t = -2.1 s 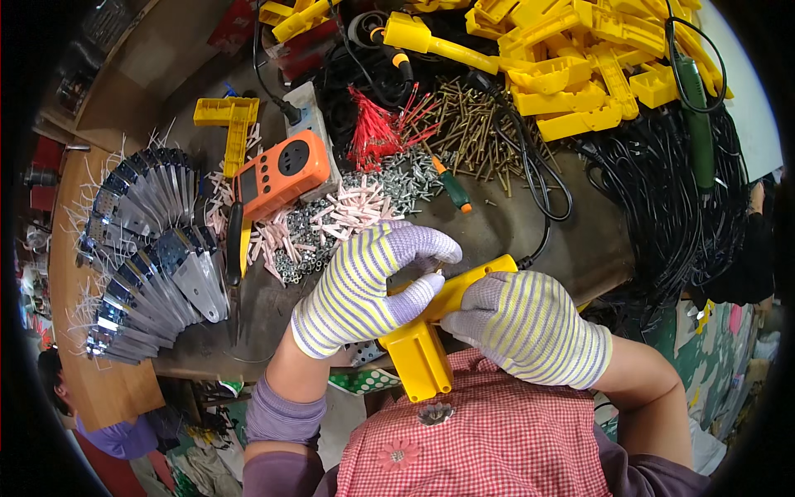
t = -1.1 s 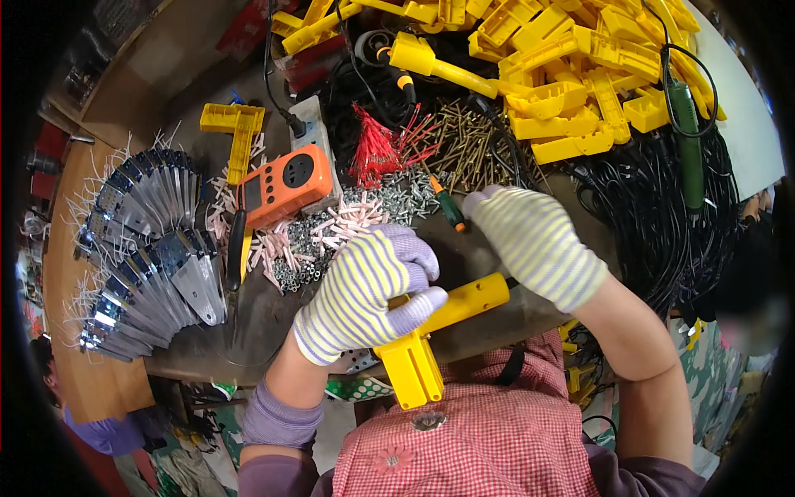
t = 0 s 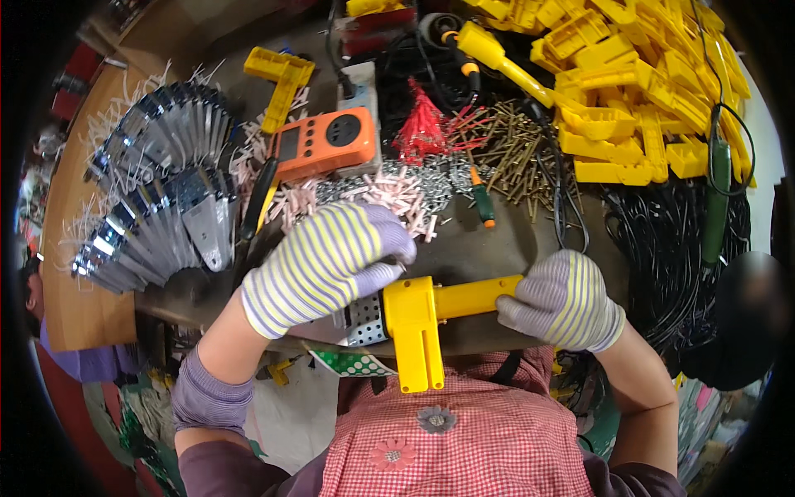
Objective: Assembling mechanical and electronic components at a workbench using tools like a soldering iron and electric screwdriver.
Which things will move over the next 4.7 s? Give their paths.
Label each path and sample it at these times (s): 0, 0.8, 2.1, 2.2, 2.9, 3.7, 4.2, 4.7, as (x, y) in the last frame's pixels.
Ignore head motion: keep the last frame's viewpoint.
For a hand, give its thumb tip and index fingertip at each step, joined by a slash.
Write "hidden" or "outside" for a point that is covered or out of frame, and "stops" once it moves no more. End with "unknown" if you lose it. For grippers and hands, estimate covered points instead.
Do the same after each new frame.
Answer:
green electric screwdriver: (717, 205) (717, 205) (717, 205) (717, 205) (715, 189) (660, 257) (654, 265) (656, 294)
left hand: (394, 275)/(400, 259) (432, 207)/(424, 201) (399, 413)/(422, 406) (394, 415)/(416, 410) (437, 338)/(457, 311) (502, 311)/(481, 289) (495, 313)/(479, 291) (490, 309)/(481, 287)
right hand: (520, 313)/(509, 304) (500, 209)/(498, 187) (461, 374)/(459, 342) (515, 318)/(517, 277) (703, 212)/(729, 187) (636, 261)/(595, 198) (583, 315)/(545, 246) (603, 338)/(567, 263)

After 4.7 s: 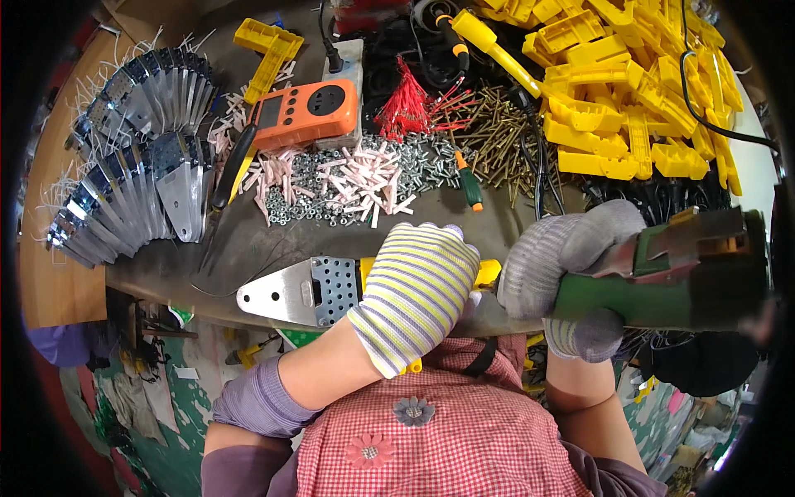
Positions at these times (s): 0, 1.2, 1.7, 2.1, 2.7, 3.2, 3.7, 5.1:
yellow pipe welder with metal plate and black cord: (388, 283) (435, 236) (439, 241) (433, 243) (413, 290) (434, 300) (437, 303) (421, 302)
green electric screwdriver: (646, 276) (460, 476) outside (526, 438) (548, 428) (375, 219) (443, 261) (571, 235)
left hand: (466, 294)/(457, 271) (505, 242)/(492, 219) (502, 230)/(496, 218) (498, 234)/(490, 221) (480, 297)/(472, 208) (420, 344)/(402, 261) (421, 341)/(400, 264) (396, 341)/(409, 263)
right hand: (591, 319)/(552, 241) (477, 429)/(458, 384) outside/(519, 389) (517, 444)/(539, 331) (605, 441)/(534, 338) (484, 360)/(449, 198) (411, 344)/(428, 232) (648, 211)/(610, 195)

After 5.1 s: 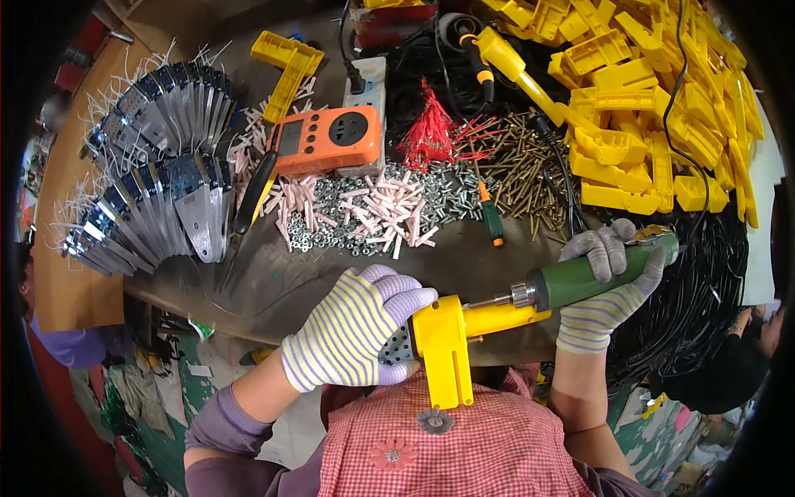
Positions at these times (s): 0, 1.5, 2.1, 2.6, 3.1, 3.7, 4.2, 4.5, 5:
green electric screwdriver: (590, 275) (588, 287) (588, 287) (587, 286) (585, 285) (583, 288) (615, 291) (615, 321) (594, 322)
left hand: (413, 365)/(430, 292) (355, 268)/(350, 250) (354, 267)/(354, 257) (401, 327)/(389, 316) (401, 331)/(397, 309) (394, 324)/(396, 315) (376, 302)/(373, 286) (359, 252)/(350, 243) (351, 249)/(353, 242)
right hand: (667, 248)/(631, 233) (671, 270)/(638, 238) (670, 268)/(636, 234) (671, 266)/(639, 240) (669, 265)/(637, 249) (669, 267)/(636, 251) (696, 293)/(673, 243) (687, 320)/(669, 277) (672, 315)/(648, 284)

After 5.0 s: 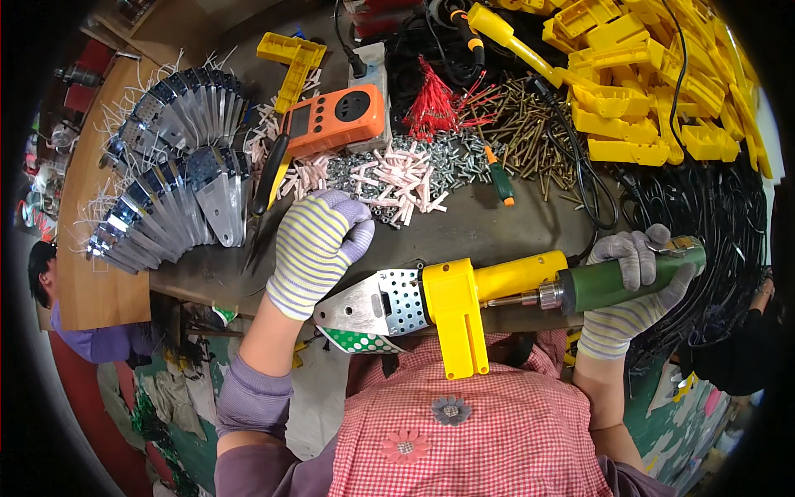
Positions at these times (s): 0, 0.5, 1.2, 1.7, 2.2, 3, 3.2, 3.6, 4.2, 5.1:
green electric screwdriver: (615, 281) (603, 281) (604, 279) (604, 279) (602, 282) (601, 279) (600, 279) (598, 278) (594, 277) (621, 280)
black and yellow long-nose pliers: (267, 189) (267, 189) (267, 189) (267, 189) (267, 189) (271, 192) (183, 231) (299, 318) (324, 338) (290, 306)
left hand: (364, 224)/(365, 215) (377, 231)/(373, 220) (409, 323)/(400, 324) (416, 327)/(410, 315) (411, 329)/(412, 314) (265, 214)/(253, 190) (211, 233)/(200, 213) (345, 337)/(292, 202) (371, 363)/(353, 271) (299, 330)/(311, 233)
right hand: (696, 269)/(666, 234) (687, 264)/(654, 232) (690, 258)/(656, 237) (687, 257)/(653, 240) (687, 267)/(652, 247) (683, 269)/(651, 223) (684, 268)/(651, 230) (683, 262)/(644, 223) (678, 256)/(639, 223) (679, 268)/(657, 220)

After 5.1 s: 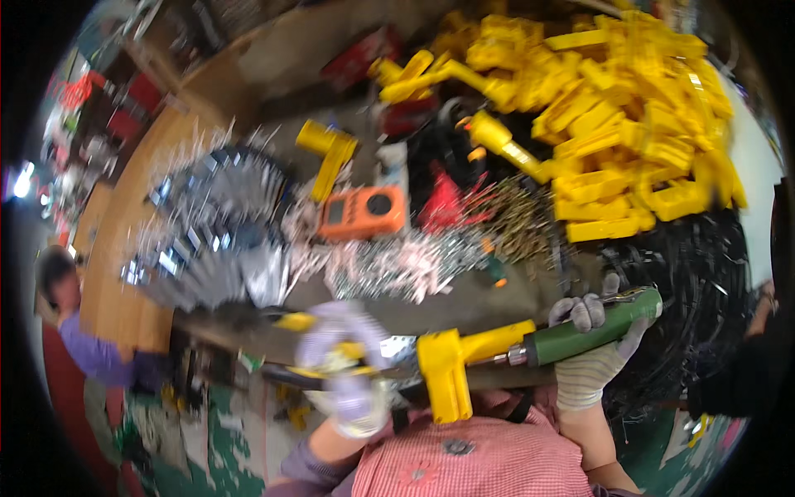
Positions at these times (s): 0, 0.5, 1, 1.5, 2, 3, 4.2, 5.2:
yellow pipe welder with metal plate and black cord: (440, 353) (440, 353) (427, 354) (404, 359) (376, 341) (365, 307) (373, 298) (367, 300)
green electric screwdriver: (586, 332) (661, 240) (645, 240) stops
black and yellow long-nose pliers: (325, 349) (292, 233) (302, 260) stops
sheet of round green stickers: (370, 397) (370, 397) (370, 397) (370, 397) (370, 397) (370, 397) (350, 395) (351, 395)
left hand: (332, 364)/(341, 302) (290, 254)/(280, 219) (397, 399)/(383, 336) (375, 397)/(357, 333) (351, 377)/(327, 321) (330, 329)/(320, 307) (382, 404)/(383, 390) (370, 343)/(321, 279)
right hand: (640, 311)/(616, 277) (652, 239)/(694, 216) (514, 173)/(513, 170) (518, 172)/(522, 166) (545, 188)/(544, 159) (380, 188)/(369, 198) (388, 404)/(381, 391) (372, 255)/(376, 246)

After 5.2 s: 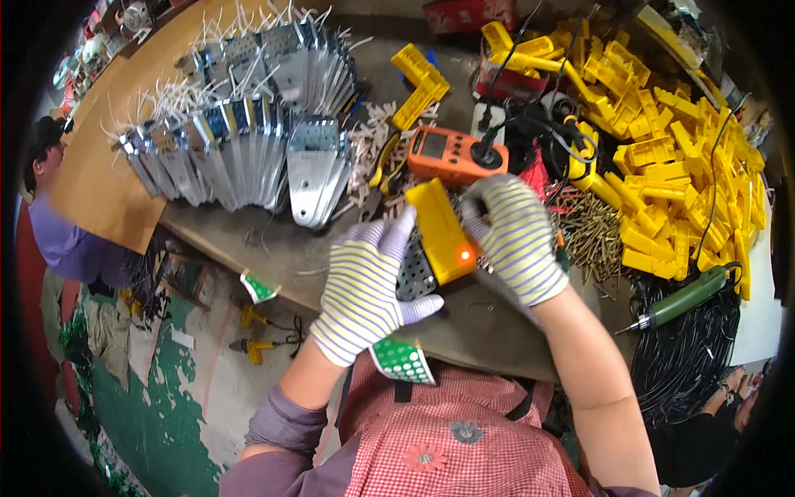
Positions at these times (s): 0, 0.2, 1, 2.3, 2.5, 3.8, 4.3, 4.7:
yellow pipe welder with metal plate and black cord: (445, 253) (439, 256) (314, 362) hidden hidden hidden hidden hidden
metal heating plate with white wires: (313, 170) (313, 170) (313, 170) (313, 170) (313, 170) (454, 325) (472, 332) (460, 333)
black plastic collar: hidden hidden hidden (547, 343) (544, 344) (557, 337) (507, 334) (499, 341)
left hand: (428, 301)/(407, 214) (431, 307)/(407, 217) (259, 363)/(255, 355) (460, 264)/(469, 251) (349, 185)/(323, 161) (500, 352)/(510, 339) (479, 370)/(511, 287) (495, 368)/(519, 289)
right hand: (469, 209)/(478, 201) (468, 239)/(458, 217) (426, 299)/(412, 270) (531, 368)/(557, 348) (525, 371)/(554, 346) (548, 367)/(572, 318) (503, 365)/(522, 319) (590, 220)/(606, 204)

